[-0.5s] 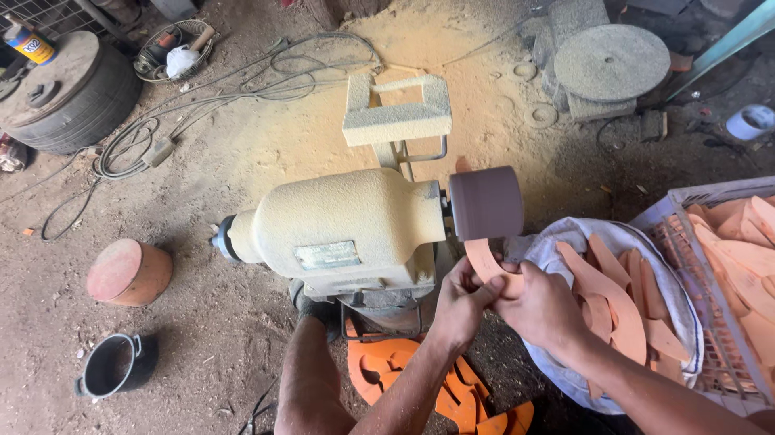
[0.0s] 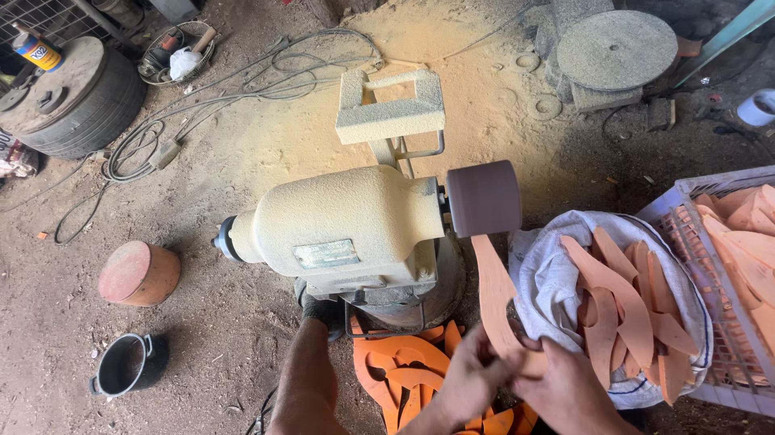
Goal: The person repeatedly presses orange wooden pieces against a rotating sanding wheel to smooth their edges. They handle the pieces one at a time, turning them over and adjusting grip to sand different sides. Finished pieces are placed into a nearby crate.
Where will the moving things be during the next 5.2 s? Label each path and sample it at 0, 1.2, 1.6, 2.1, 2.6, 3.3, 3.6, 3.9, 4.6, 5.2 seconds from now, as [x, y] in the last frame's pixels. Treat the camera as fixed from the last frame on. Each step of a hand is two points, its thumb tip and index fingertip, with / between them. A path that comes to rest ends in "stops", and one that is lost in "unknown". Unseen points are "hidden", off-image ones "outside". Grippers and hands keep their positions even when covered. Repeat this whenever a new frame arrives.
curved pale orange wooden piece: [495, 302] [601, 366] [580, 354] [599, 290] stops
curved notched orange wooden piece: hidden hidden hidden hidden [423, 380] [514, 358] [514, 295] [493, 272] [500, 310] [495, 265]
left hand: [519, 349]/[519, 325] [542, 391]/[550, 355] [569, 363]/[565, 352] [510, 334]/[496, 342] [458, 372]/[435, 391] [506, 402]/[498, 366] [491, 327]/[495, 338] [486, 310]/[480, 299] [485, 370]/[480, 335] [476, 317]/[473, 289]
right hand: [510, 377]/[513, 343] [632, 325]/[595, 348] [743, 287]/[770, 266] [686, 320]/[700, 303] [582, 351]/[590, 337] [512, 361]/[503, 356] [515, 302]/[505, 298] [497, 294]/[484, 272] [493, 345]/[486, 323] [492, 292]/[485, 272]

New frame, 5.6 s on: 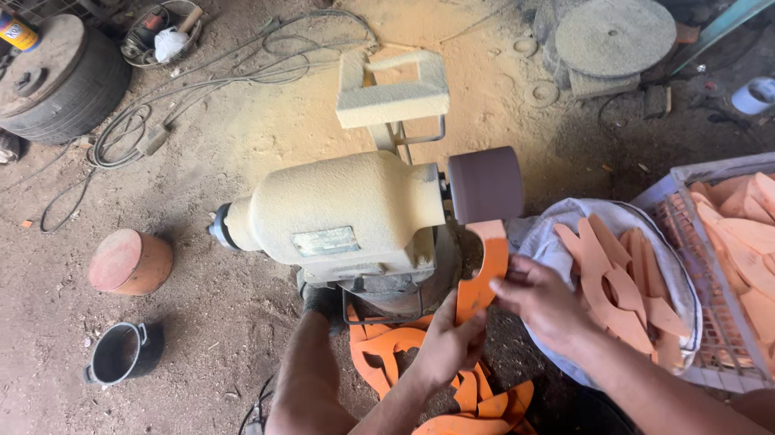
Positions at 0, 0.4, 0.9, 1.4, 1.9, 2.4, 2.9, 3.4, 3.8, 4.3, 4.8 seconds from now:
curved notched orange wooden piece: [492, 268] [474, 233] [487, 265] [474, 230] [536, 327] [500, 253] [494, 235] [492, 285] [481, 234] [484, 276] [492, 270]
left hand: [485, 318]/[483, 299] [496, 256]/[490, 243] [503, 316]/[497, 291] [498, 243]/[492, 233] [495, 360]/[497, 331] [512, 274]/[517, 257] [514, 259]/[511, 240] [519, 325]/[518, 304] [501, 246]/[501, 230] [511, 310]/[512, 292] [508, 300]/[506, 283]
right hand: [495, 287]/[484, 265] [513, 259]/[498, 224] [515, 313]/[493, 261] [513, 247]/[490, 208] [574, 293]/[557, 245] [515, 304]/[536, 281] [507, 276]/[517, 253] [508, 350]/[518, 310] [495, 273]/[504, 242] [504, 339]/[512, 302] [502, 339]/[521, 305]

